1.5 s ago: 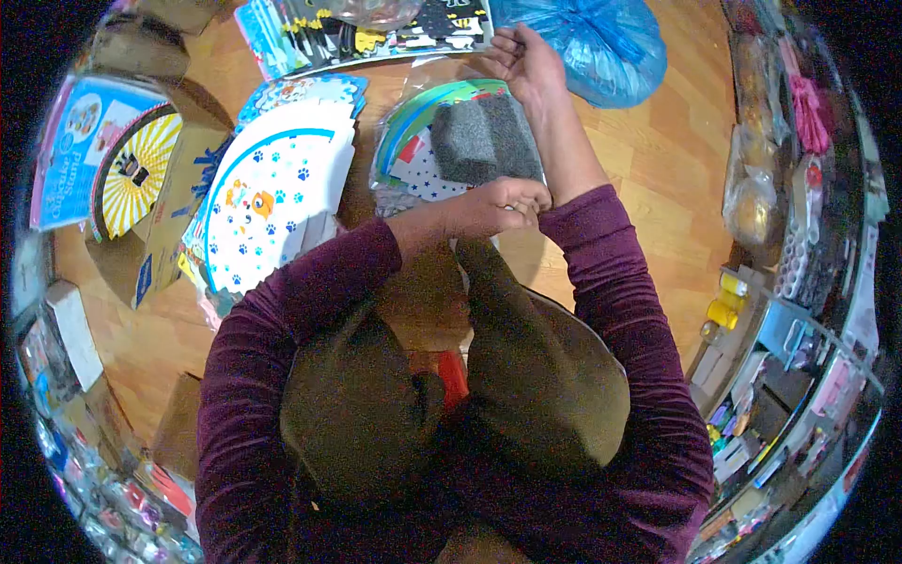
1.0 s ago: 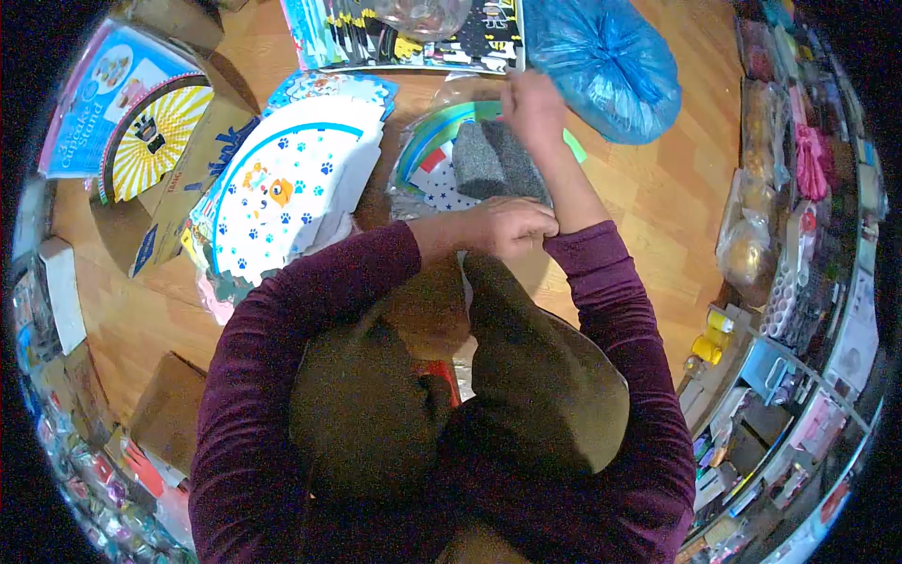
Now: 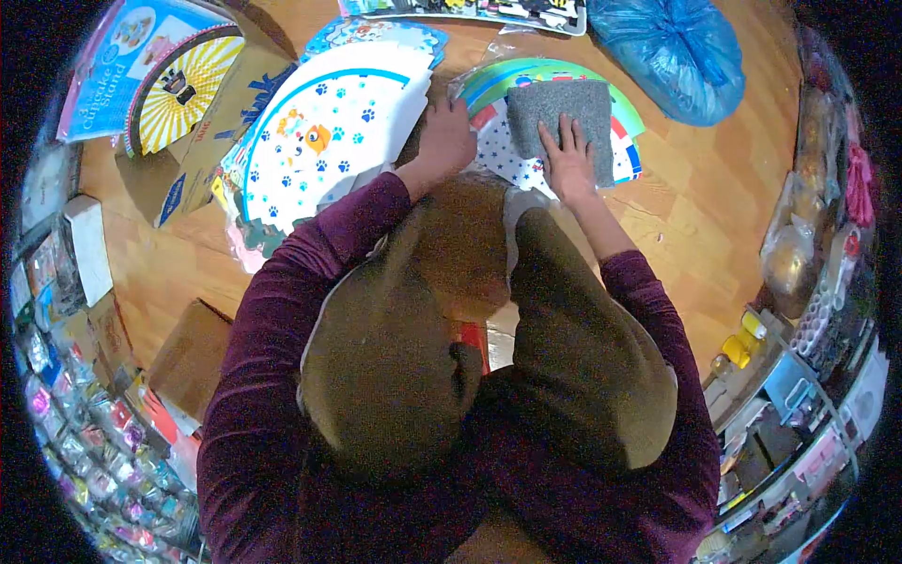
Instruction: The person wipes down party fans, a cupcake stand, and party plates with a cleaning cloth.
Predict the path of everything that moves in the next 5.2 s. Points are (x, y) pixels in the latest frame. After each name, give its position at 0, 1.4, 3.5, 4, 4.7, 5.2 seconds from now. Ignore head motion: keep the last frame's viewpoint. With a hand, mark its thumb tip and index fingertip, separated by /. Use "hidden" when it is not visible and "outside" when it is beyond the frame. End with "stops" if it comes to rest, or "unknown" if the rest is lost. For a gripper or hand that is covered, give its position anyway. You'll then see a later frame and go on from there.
gray cleaning cloth: (560, 127) (561, 139) (516, 129) (655, 142) (649, 160) (642, 162)
star-and-shield paper fan sheet: (510, 152) (505, 151) (568, 116) (556, 78) (335, 136) (334, 134)
left hand: (468, 129)/(460, 105) (484, 146)/(480, 132) (468, 169)/(473, 162) (433, 96)/(442, 81) (252, 205)/(254, 206) (477, 148)/(466, 121)
right hand: (546, 158)/(542, 124) (532, 163)/(542, 126) (525, 164)/(513, 135) (675, 148)/(676, 136) (667, 162)/(667, 151) (658, 160)/(660, 150)

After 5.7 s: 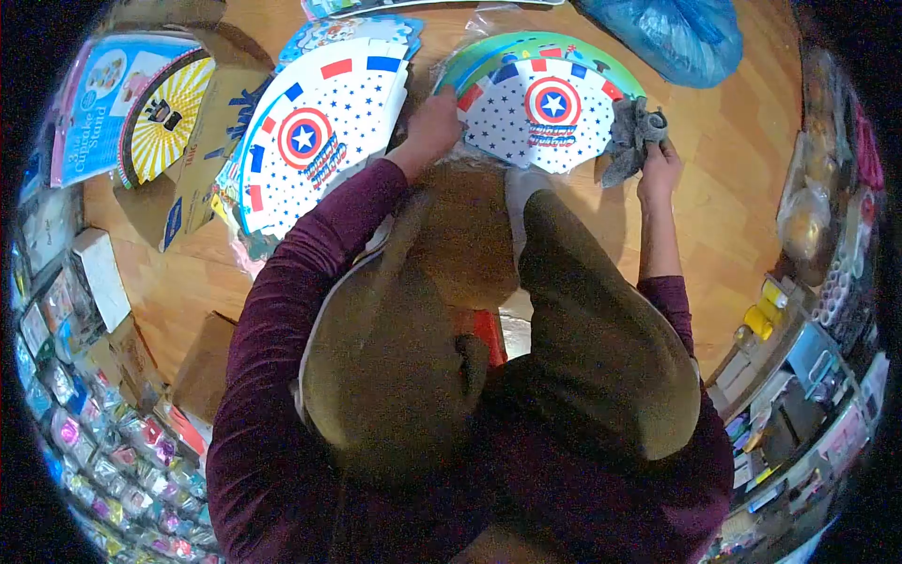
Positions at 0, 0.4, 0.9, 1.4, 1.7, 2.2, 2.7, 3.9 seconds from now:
gray cleaning cloth: (633, 138) (633, 132) (623, 124) (510, 110) (543, 97) (674, 121) (535, 87) (644, 127)
star-and-shield paper fan sheet: (541, 113) (538, 111) (534, 114) (560, 117) (525, 141) (548, 113) (581, 110) (314, 137)
left hand: (464, 124)/(449, 101) (458, 120)/(448, 117) (460, 115)/(455, 103) (465, 134)/(458, 131) (459, 145)/(454, 137) (465, 134)/(465, 117) (478, 157)/(487, 147) (255, 204)/(254, 204)
right hand: (648, 136)/(648, 125) (650, 132)/(648, 122) (638, 122)/(639, 111) (520, 139)/(517, 109) (534, 143)/(528, 109) (701, 126)/(699, 117) (553, 136)/(542, 108) (662, 133)/(659, 120)

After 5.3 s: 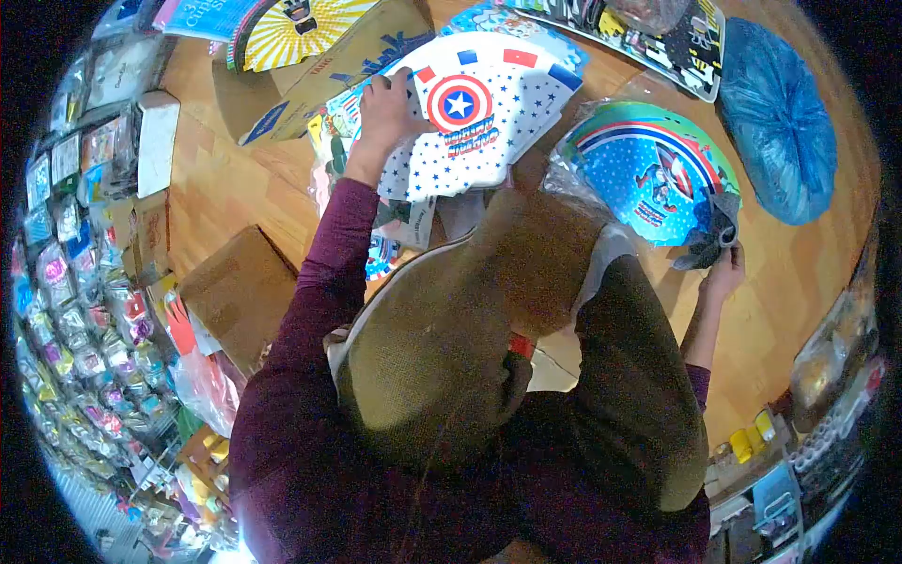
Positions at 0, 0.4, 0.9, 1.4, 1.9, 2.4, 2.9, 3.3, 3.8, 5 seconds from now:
gray cleaning cloth: (709, 233) (702, 231) (701, 230) (701, 240) (703, 232) (703, 232) (705, 234) (704, 228) (589, 191) (602, 168)
star-and-shield paper fan sheet: (468, 116) (483, 145) (473, 102) (534, 93) (481, 99) (498, 89) (472, 91) (480, 113) (467, 118) hidden
stack of white-backed paper fan sheets: (465, 121) (465, 121) (465, 121) (465, 121) (465, 121) (465, 121) (465, 121) (465, 121) (464, 120) (424, 67)
left hand: (430, 124)/(408, 70) (413, 135)/(406, 113) (379, 115)/(382, 86) (415, 47)/(429, 30) (448, 36)/(454, 37) (438, 59)/(461, 52) (414, 41)/(440, 17) (434, 78)/(415, 44) (436, 78)/(403, 52) (370, 128)/(358, 91)
right hand: (724, 244)/(726, 235) (718, 245)/(721, 232) (715, 244)/(719, 232) (717, 246)/(719, 234) (715, 249)/(719, 235) (715, 248)/(720, 235) (716, 248)/(718, 236) (713, 242)/(715, 228) (601, 206)/(593, 190) (630, 175)/(628, 159)

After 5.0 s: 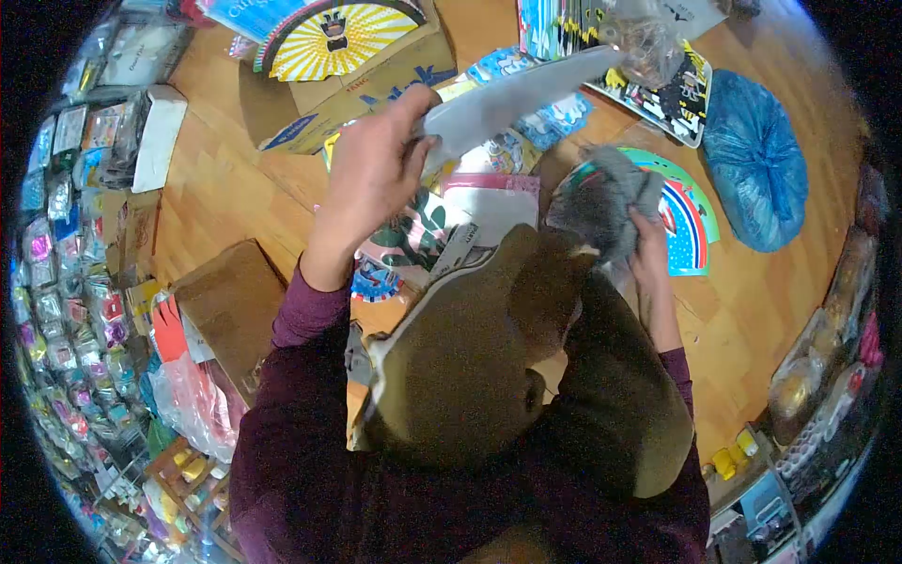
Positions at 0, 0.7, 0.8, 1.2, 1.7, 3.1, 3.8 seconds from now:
gray cleaning cloth: (603, 204) (779, 313) (809, 306) hidden hidden hidden hidden
left hand: (437, 145)/(434, 110) (350, 110)/(323, 40) (180, 108)/outside unknown
right hand: (628, 210)/(625, 197) (820, 333)/(817, 286) (865, 342)/(862, 272) unknown

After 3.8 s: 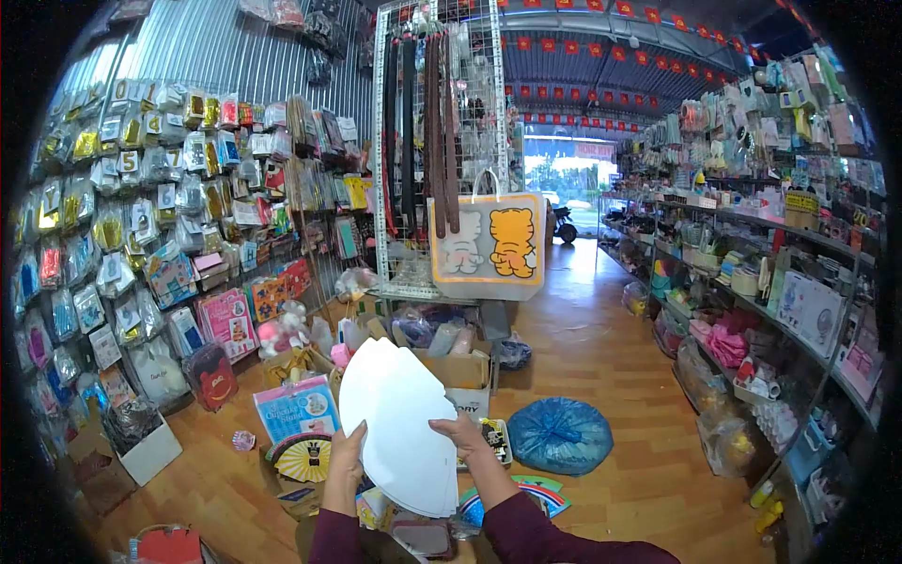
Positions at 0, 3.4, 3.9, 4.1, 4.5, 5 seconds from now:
stack of white-backed paper fan sheets: (399, 427) (404, 415) (416, 413) (418, 410) (412, 409) (401, 401)

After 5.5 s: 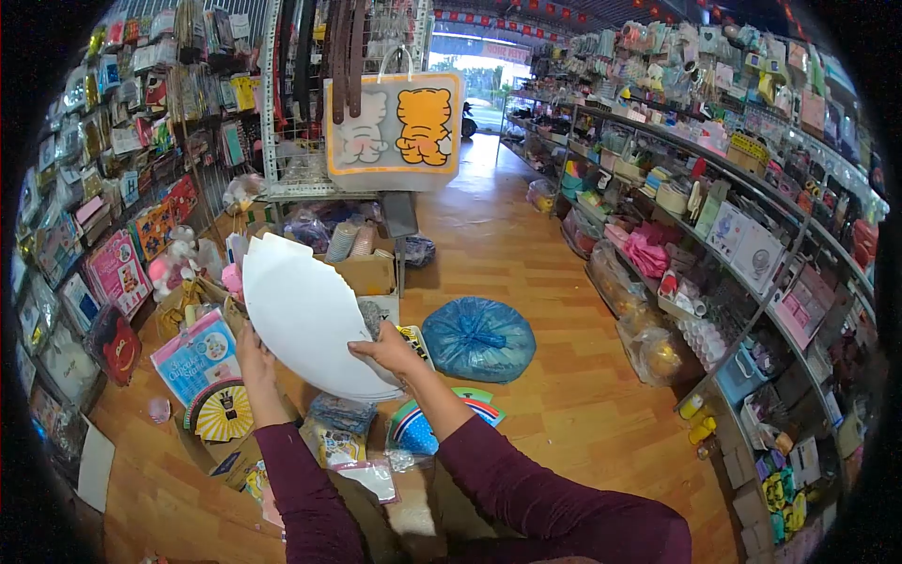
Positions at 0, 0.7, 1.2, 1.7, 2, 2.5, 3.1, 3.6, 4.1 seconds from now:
gray cleaning cloth: (372, 316) (369, 322) (371, 316) (378, 319) (379, 317) (390, 313) (375, 337) (364, 367) (395, 324)
stack of white-backed paper fan sheets: (310, 319) (318, 327) (314, 314) (316, 311) (316, 309) (322, 306) (274, 297) (284, 283) (263, 286)
left hand: (245, 321)/(255, 314) (271, 326)/(286, 320) (269, 320)/(281, 313) (277, 320)/(279, 312) (278, 318)/(278, 310) (266, 319)/(278, 305) (240, 324)/(250, 309) (253, 323)/(257, 305) (249, 323)/(245, 307)
right hand: (349, 345)/(363, 333) (343, 348)/(365, 335) (348, 345)/(365, 335) (352, 344)/(364, 328) (350, 344)/(359, 330) (359, 334)/(363, 314) (385, 304)/(372, 305) (398, 309)/(373, 299) (427, 303)/(409, 289)

